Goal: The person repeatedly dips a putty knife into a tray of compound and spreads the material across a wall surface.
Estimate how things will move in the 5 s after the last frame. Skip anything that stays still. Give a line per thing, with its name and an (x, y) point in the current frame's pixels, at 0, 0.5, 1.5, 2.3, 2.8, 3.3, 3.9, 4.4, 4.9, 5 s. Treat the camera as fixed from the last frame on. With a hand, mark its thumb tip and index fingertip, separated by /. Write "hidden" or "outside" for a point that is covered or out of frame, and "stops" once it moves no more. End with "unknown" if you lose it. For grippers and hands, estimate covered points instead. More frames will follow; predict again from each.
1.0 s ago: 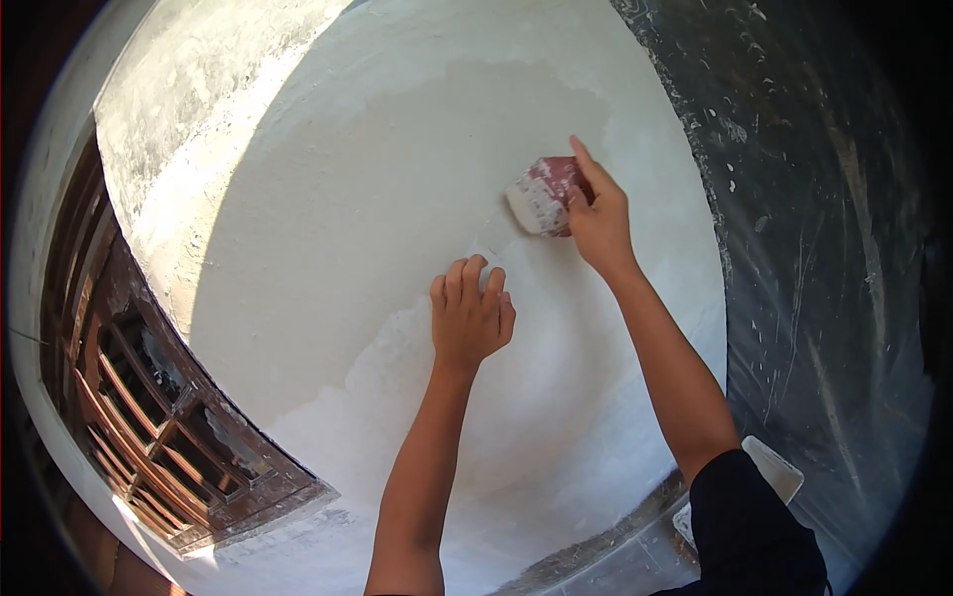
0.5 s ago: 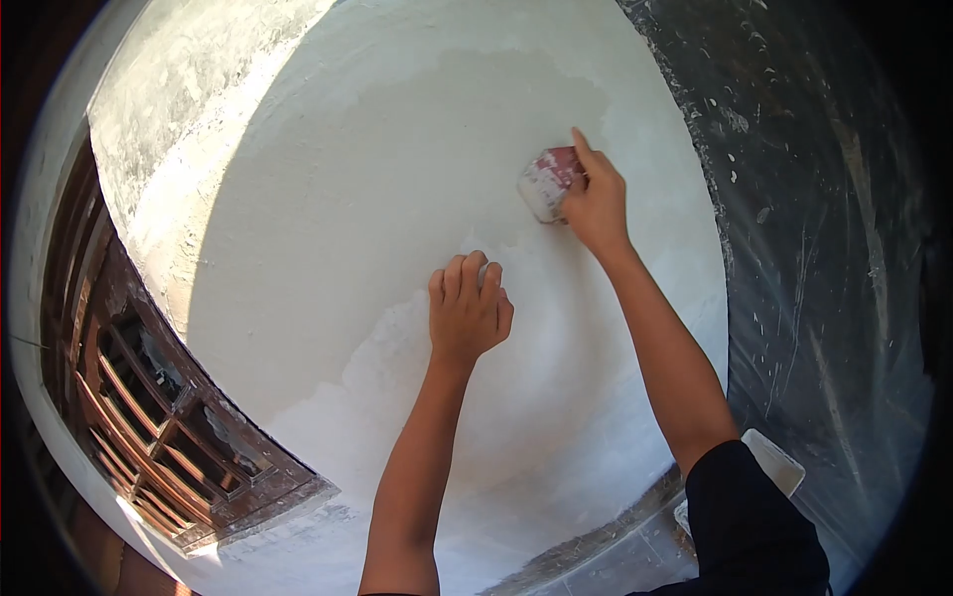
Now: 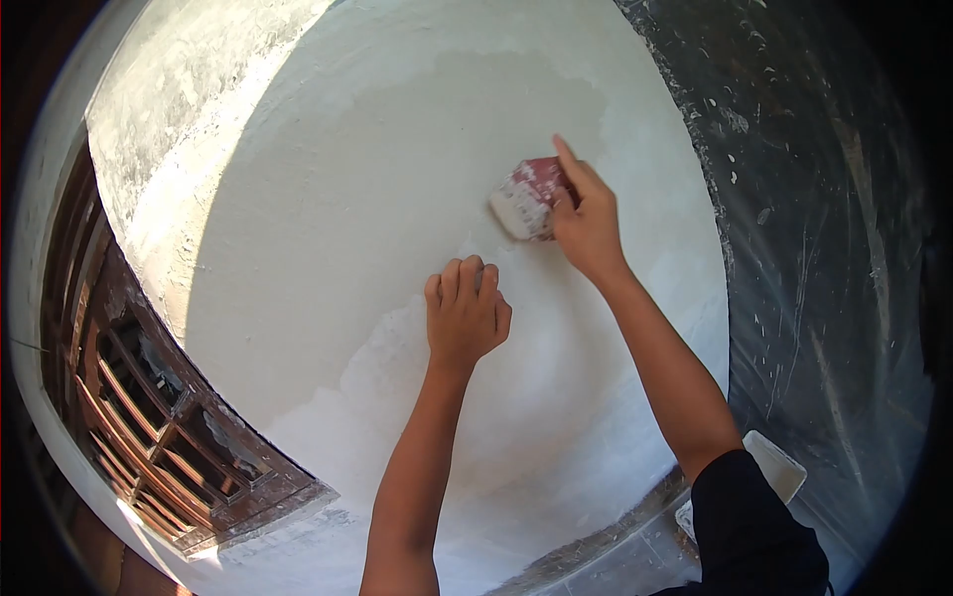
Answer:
wide paint brush with red handle: (533, 197) (548, 209) (505, 212) (550, 184) (594, 182) (514, 227) (520, 203) (529, 203) (582, 203) (531, 216)
left hand: (490, 296)/(489, 272) (486, 297)/(488, 274) (498, 305)/(506, 275) (497, 303)/(507, 278) (495, 302)/(510, 277) (495, 310)/(507, 284) (493, 314)/(495, 306) stops
right hand: (563, 195)/(556, 141) (578, 205)/(567, 157) (533, 205)/(510, 156) (578, 180)/(569, 136) (614, 185)/(618, 139) (545, 220)/(518, 174) (554, 202)/(543, 147) (558, 202)/(556, 153) (600, 209)/(619, 177) (555, 219)/(565, 180)

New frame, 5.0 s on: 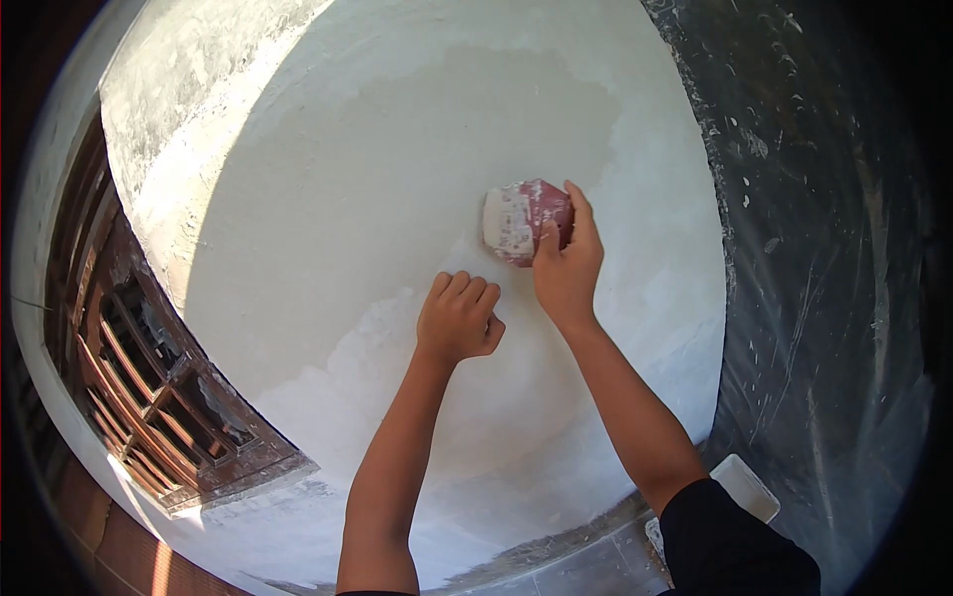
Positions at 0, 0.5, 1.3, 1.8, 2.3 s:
wide paint brush with red handle: (527, 221) (533, 245) (549, 190) (497, 212) (543, 166)
right hand: (551, 225)/(567, 187) (556, 249)/(555, 209) (572, 182)/(546, 154) (527, 188)/(485, 174) (564, 159)/(526, 139)

